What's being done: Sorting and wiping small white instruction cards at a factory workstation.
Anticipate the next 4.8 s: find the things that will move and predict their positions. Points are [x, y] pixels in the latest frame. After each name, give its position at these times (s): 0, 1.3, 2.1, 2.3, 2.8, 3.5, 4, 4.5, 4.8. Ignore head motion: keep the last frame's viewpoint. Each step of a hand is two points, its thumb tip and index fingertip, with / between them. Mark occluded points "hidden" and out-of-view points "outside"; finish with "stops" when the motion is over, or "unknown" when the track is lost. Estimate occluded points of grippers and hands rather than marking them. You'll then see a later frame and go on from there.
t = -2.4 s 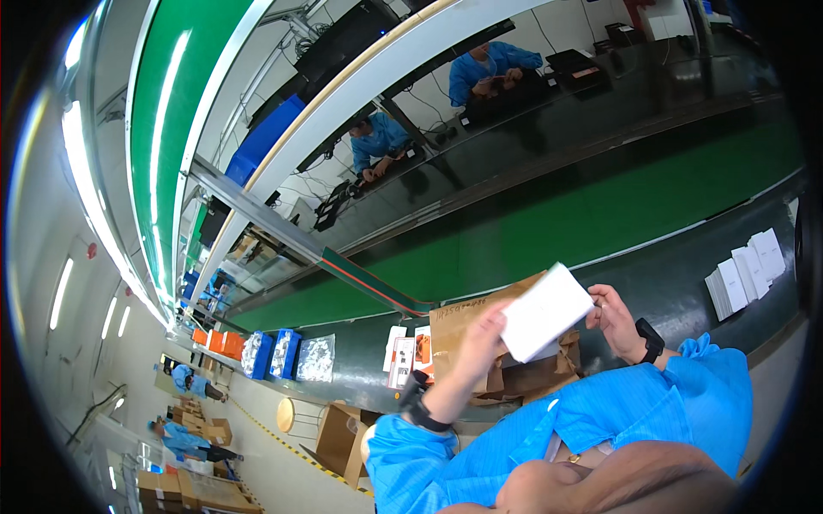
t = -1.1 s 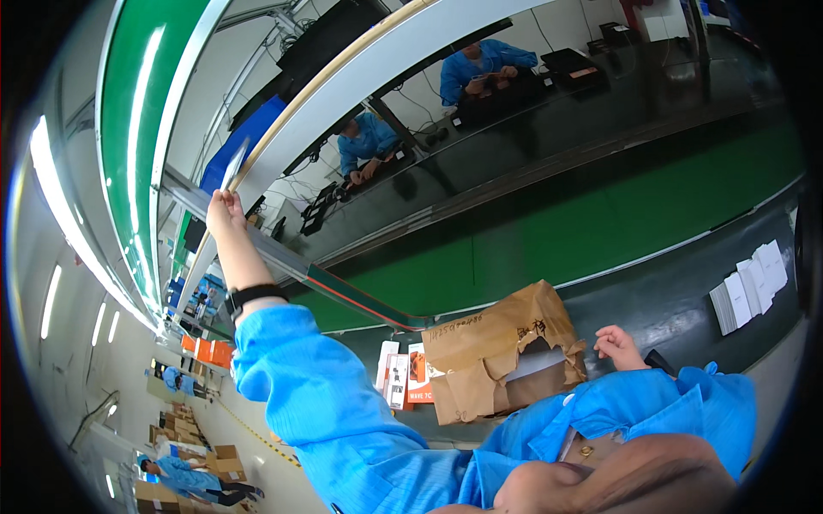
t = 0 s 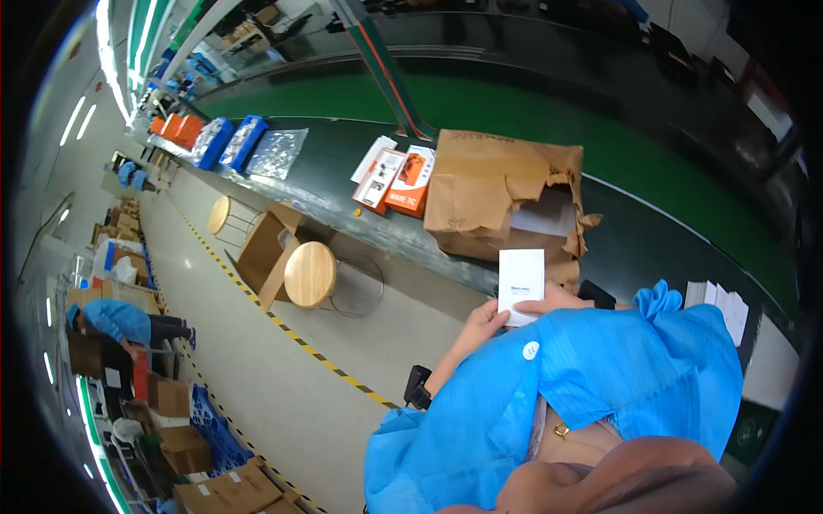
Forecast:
stack of white instruction cards: [521, 285] [410, 36] outside hidden hidden hidden hidden hidden hidden
torn brown paper package: [507, 202] [507, 202] [507, 202] [507, 202] [507, 202] [507, 193] [535, 193] [542, 202] [539, 205]
left hand: [506, 306]/[513, 300] [375, 52]/[391, 51] outside outside [519, 221]/[536, 208] [479, 185]/[466, 166] unknown
right hand: [519, 303]/[510, 290] [558, 237]/[553, 229] [572, 253]/[575, 245] [556, 243]/[561, 234] [572, 253]/[589, 253] [571, 247]/[572, 243] [588, 247]/[589, 243] [587, 255]/[587, 249] [584, 260]/[584, 253]

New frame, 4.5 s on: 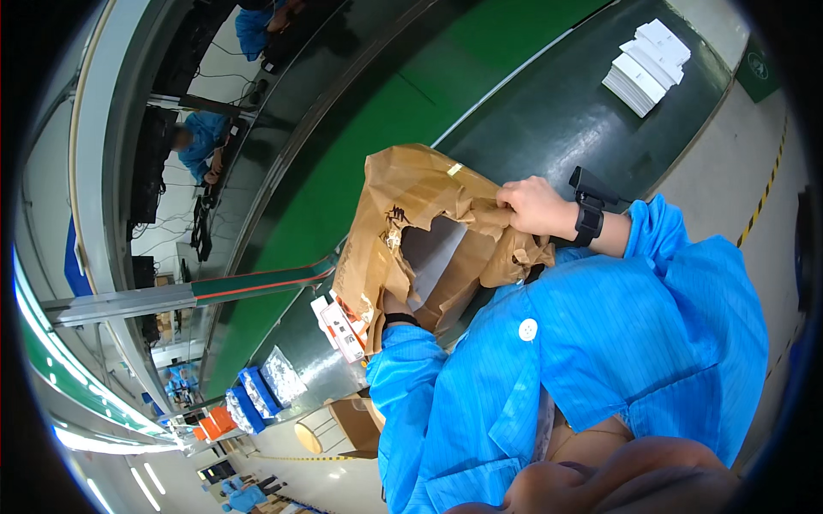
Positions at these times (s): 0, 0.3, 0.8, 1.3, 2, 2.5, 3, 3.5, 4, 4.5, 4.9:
torn brown paper package: [431, 240] [432, 241] [432, 243] [431, 239] [411, 244] stops
stack of white instruction cards: hidden hidden hidden hidden [495, 239] [499, 228] [495, 228] [488, 226] [453, 236] stops
small batch of white cards: hidden hidden hidden hidden hidden hidden hidden hidden [519, 219] [527, 239] [521, 228]
right hand: [513, 210]/[508, 205] [517, 212]/[511, 206] [520, 212]/[515, 207] [519, 211]/[519, 205] [523, 214]/[511, 182] [525, 236]/[505, 224] [517, 236]/[506, 219] [520, 231]/[519, 205] [543, 219]/[520, 210] [532, 232]/[513, 212] [529, 227]/[509, 205]

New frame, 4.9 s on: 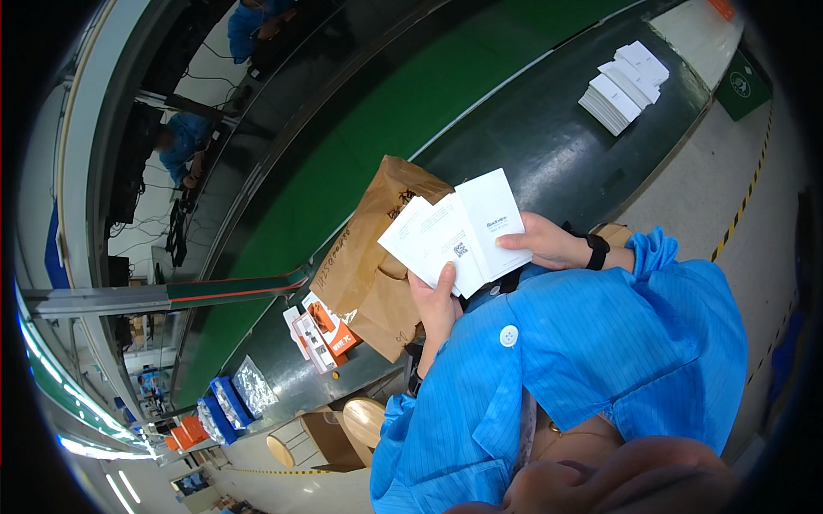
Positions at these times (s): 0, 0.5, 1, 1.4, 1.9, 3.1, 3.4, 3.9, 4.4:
stack of white instruction cards: [432, 245] [435, 244] [440, 250] [446, 250] [451, 241] [467, 238] [445, 244] stops
small batch of white cards: [492, 224] [506, 209] [557, 174] [550, 180] [572, 173] [572, 173] [572, 173] [572, 173] hidden
small batch of white cards: hidden hidden hidden hidden hidden hidden [510, 207] [544, 170] [540, 182]
left hand: [452, 262]/[428, 245] [449, 260]/[426, 245] [446, 267]/[425, 251] [451, 266]/[432, 250] [459, 260]/[437, 240] [465, 261]/[449, 243] [452, 260]/[439, 243] stops
right hand: [501, 238]/[482, 218] [513, 218]/[493, 207] [546, 189]/[535, 173] [540, 193]/[539, 171] [505, 216]/[496, 193] [492, 229]/[491, 220] [523, 198]/[514, 188] [555, 165]/[546, 159] [560, 178]/[547, 173]

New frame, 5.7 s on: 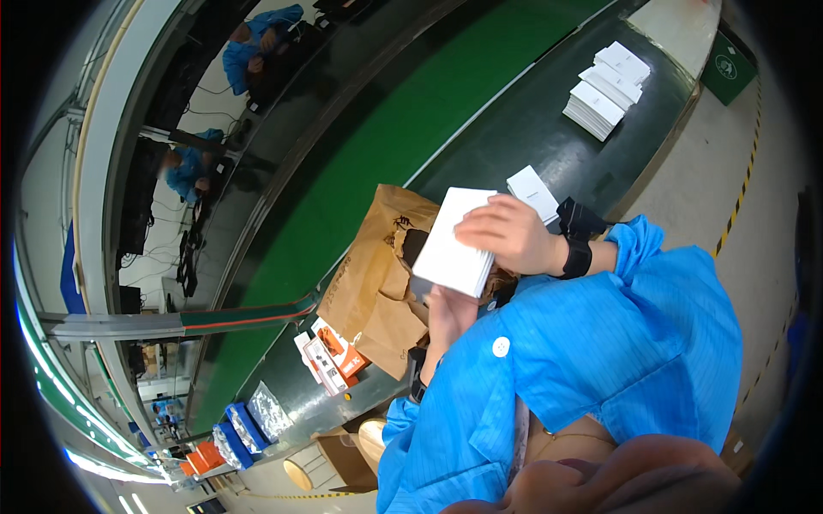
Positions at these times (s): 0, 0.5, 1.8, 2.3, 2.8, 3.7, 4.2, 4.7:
stack of white instruction cards: [457, 242] [463, 269] [472, 269] [472, 272] [467, 273] [452, 277] [453, 278] [482, 267]
white instruction card: hidden hidden hidden [452, 230] [455, 264] [544, 206] [527, 198] [527, 198]
left hand: [446, 280]/[453, 246] [437, 283]/[440, 259] [448, 296]/[452, 264] [456, 289]/[452, 264] [446, 291]/[442, 266] [428, 298]/[427, 276] [432, 296]/[429, 275] [442, 266]/[449, 248]
right hand: [485, 238]/[468, 233] [505, 282]/[463, 232] [499, 272]/[485, 244] [500, 229]/[488, 230] [501, 284]/[482, 263] [534, 193]/[529, 189] [516, 202]/[502, 192] [488, 277]/[465, 262]

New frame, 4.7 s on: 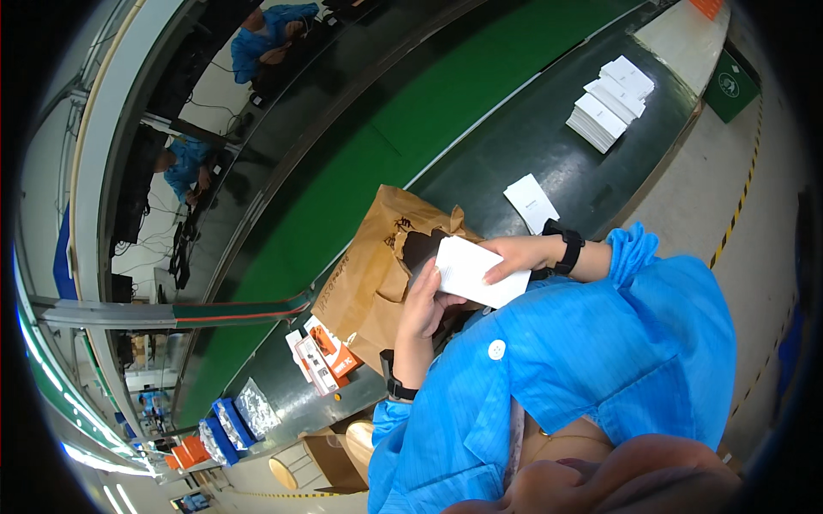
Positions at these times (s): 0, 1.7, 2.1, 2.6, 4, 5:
stack of white instruction cards: [481, 271] [471, 258] [468, 260] [469, 260] [459, 288] [458, 292]
right hand: [487, 282]/[464, 266] [489, 243]/[467, 251] [481, 253]/[466, 250] [483, 253]/[473, 241] [506, 246]/[502, 260] [489, 244]/[479, 223]

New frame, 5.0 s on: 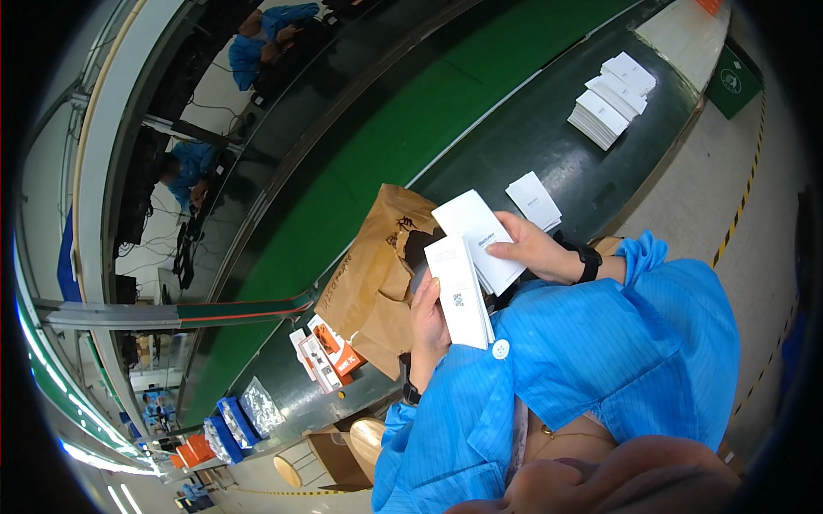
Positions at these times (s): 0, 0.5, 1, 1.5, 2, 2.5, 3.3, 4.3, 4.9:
stack of white instruction cards: [459, 292] [442, 288] [438, 285] [440, 281] [465, 251] [476, 256] [478, 255] [446, 269] [453, 270]
small batch of white cards: [480, 240] [500, 210] [533, 201] [532, 200] [540, 204] [540, 204] [540, 204] [540, 204] hidden
left hand: [435, 280]/[445, 255] [416, 282]/[426, 260] [416, 281]/[423, 261] [421, 273]/[429, 257] [452, 252]/[443, 235] [446, 257]/[449, 245] [453, 255]/[455, 245] [419, 269]/[422, 257] [426, 272]/[430, 258]
right hand: [489, 243]/[479, 223] [511, 212]/[501, 204] [540, 198]/[544, 186] [522, 219]/[522, 192] [476, 255]/[466, 245] [490, 245]/[481, 250] [488, 233]/[476, 243] [528, 196]/[526, 194] [552, 200]/[550, 205]

